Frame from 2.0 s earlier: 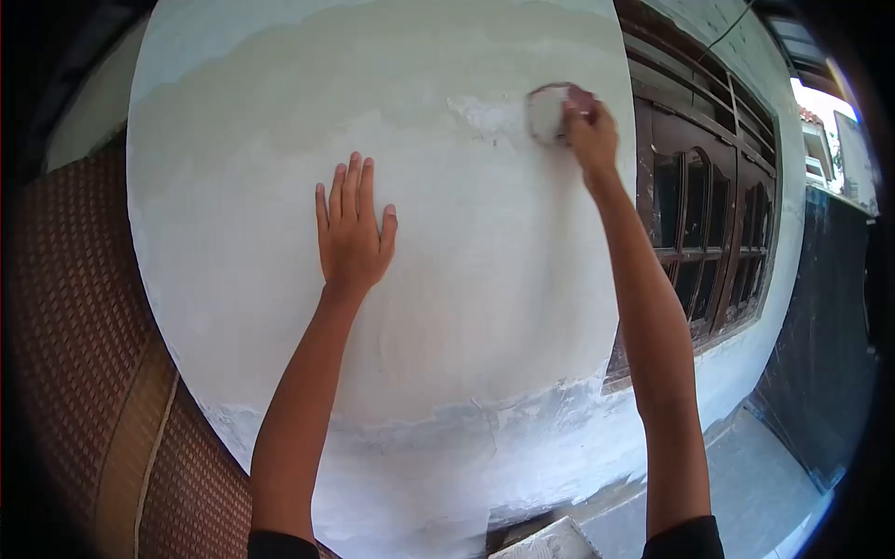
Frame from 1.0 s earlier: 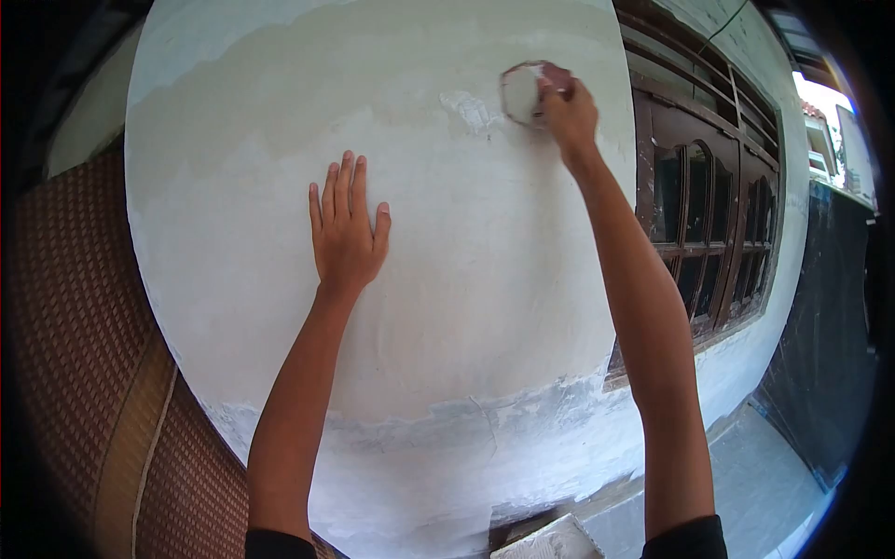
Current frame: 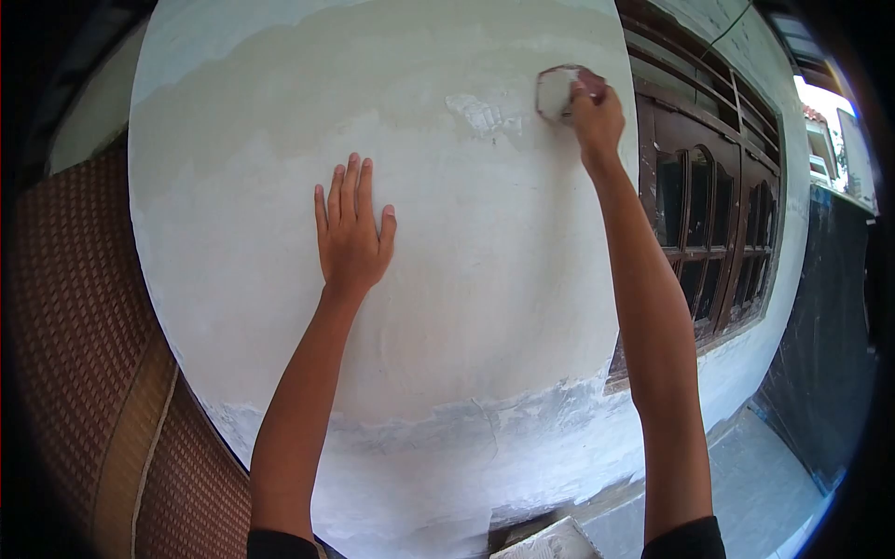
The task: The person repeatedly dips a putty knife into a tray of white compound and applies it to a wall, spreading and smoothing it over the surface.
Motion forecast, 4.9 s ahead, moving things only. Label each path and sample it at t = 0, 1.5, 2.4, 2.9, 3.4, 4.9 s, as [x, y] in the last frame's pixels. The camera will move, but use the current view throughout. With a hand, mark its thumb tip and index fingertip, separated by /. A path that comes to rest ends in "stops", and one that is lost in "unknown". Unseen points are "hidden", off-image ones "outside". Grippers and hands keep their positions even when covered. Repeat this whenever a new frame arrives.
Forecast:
maroon putty knife coated with compound: [568, 92] [547, 100] [574, 85] [522, 84] [536, 89] [513, 107]
right hand: [577, 82]/[583, 85] [556, 89]/[567, 86] [582, 78]/[591, 81] [532, 74]/[535, 72] [549, 78]/[556, 76] [526, 96]/[526, 88]

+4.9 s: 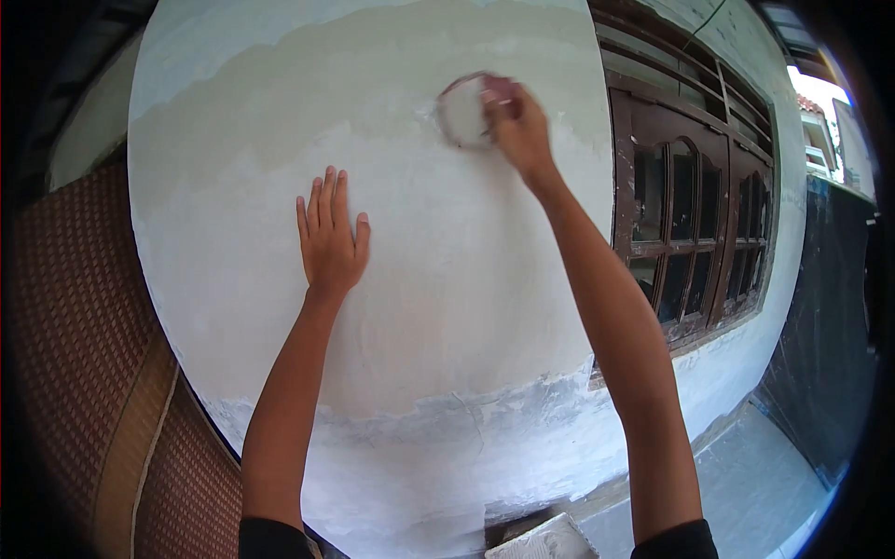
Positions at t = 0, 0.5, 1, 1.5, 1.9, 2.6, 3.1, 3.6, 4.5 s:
maroon putty knife coated with compound: [477, 109] [500, 108] [604, 148] [571, 367] [556, 497] [563, 547] [556, 550] outside outside
right hand: [488, 97]/[491, 90] [514, 98]/[518, 93] [615, 147]/[618, 151] [583, 358]/[580, 357] [563, 491]/[563, 492] [564, 545]/[568, 544] [557, 550]/[559, 548] outside outside

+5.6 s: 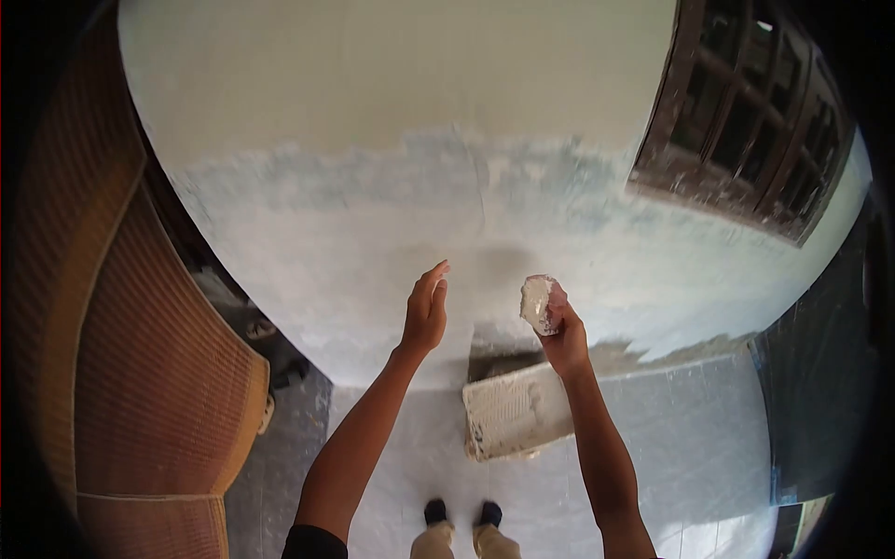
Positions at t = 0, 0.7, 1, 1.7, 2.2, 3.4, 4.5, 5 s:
maroon putty knife coated with compound: [543, 303] outside hidden hidden hidden outside hidden hidden
left hand: [442, 282]/[446, 263] outside outside outside unknown
right hand: [556, 304]/[545, 286] outside unknown

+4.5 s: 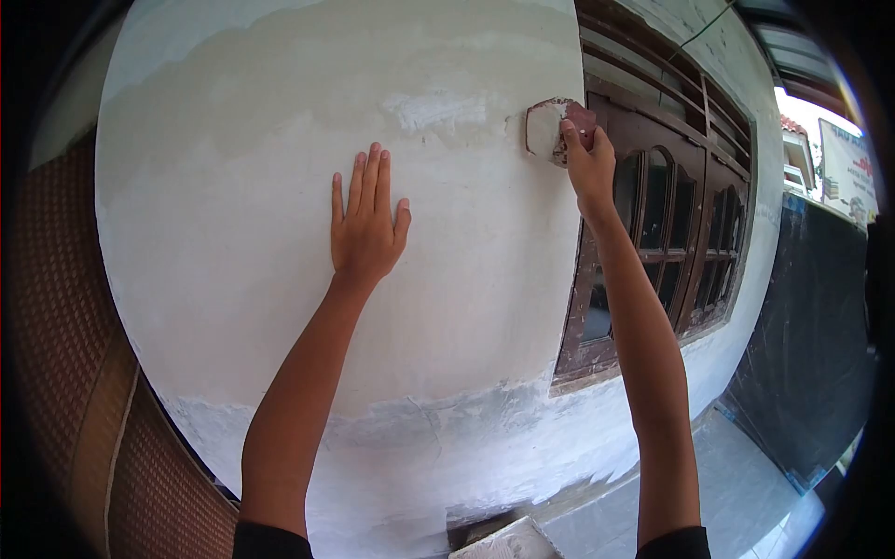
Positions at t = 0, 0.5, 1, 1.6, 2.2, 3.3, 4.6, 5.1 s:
maroon putty knife coated with compound: [558, 129] [590, 133] [577, 119] [539, 133] [593, 146] [543, 141] [576, 129] [577, 127]
right hand: [562, 124]/[570, 134] [597, 131]/[598, 139] [585, 116]/[582, 125] [548, 130]/[555, 133] [594, 138]/[594, 141] [550, 139]/[555, 140] [586, 126]/[589, 133] [597, 126]/[600, 135]

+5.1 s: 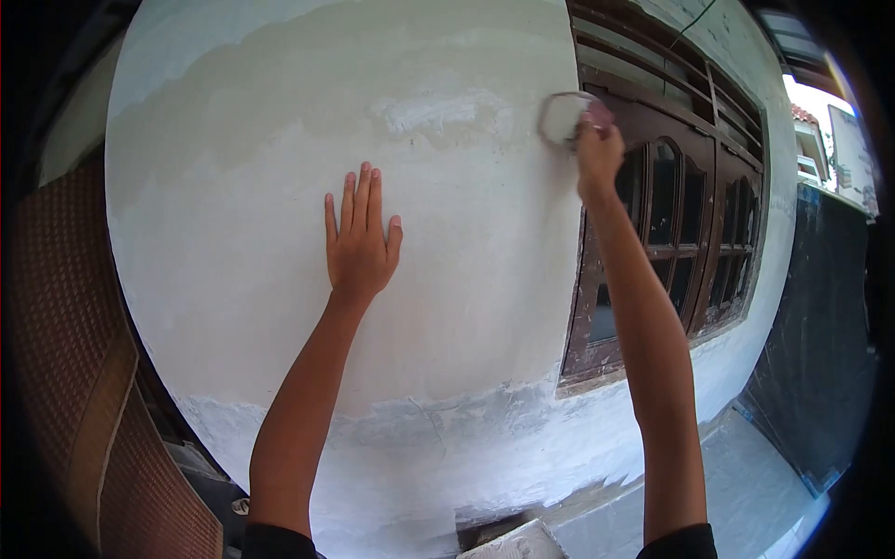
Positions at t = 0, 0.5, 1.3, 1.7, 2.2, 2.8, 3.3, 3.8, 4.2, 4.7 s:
maroon putty knife coated with compound: [573, 119] [535, 136] [587, 118] [590, 115] [616, 153] [611, 234] [549, 477] [540, 555] outside outside
right hand: [593, 116]/[598, 127] [560, 129]/[563, 129] [599, 113]/[600, 118] [601, 112]/[603, 118] [625, 149]/[628, 155] [623, 231]/[619, 233] [559, 474]/[558, 470] [543, 552]/[548, 551] outside outside

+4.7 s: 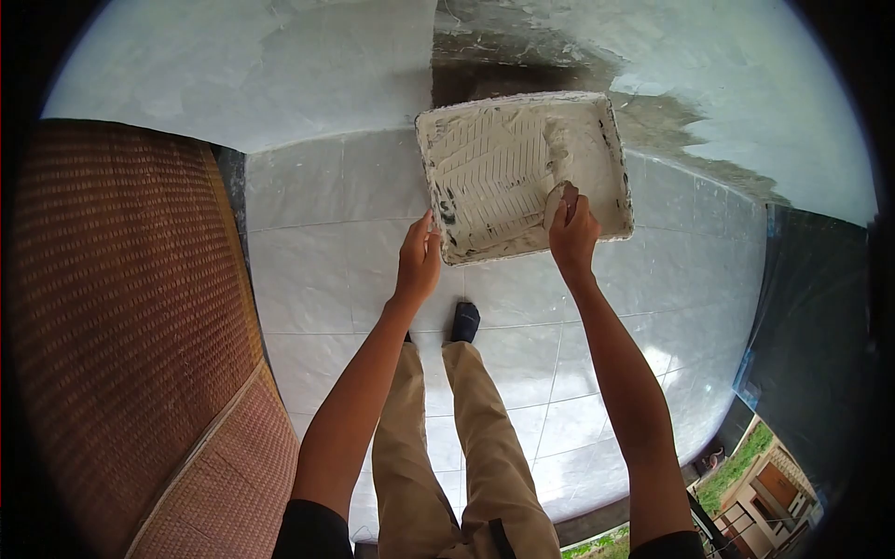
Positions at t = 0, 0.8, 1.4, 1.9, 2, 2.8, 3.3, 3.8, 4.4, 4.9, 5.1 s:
maroon putty knife coated with compound: [561, 203] [483, 222] [453, 233] [460, 219] [459, 213] [557, 94] hidden hidden hidden hidden hidden
left hand: [436, 232]/[429, 209] [427, 229]/[431, 212] [421, 228]/[429, 213] [418, 227]/[428, 215] [418, 227]/[428, 215] [379, 81]/[385, 50] unknown
right hand: [563, 203]/[569, 204] [482, 236]/[488, 234] [454, 239]/[463, 243] [469, 215]/[477, 219] [467, 205]/[476, 209] [584, 106]/[562, 83] unknown

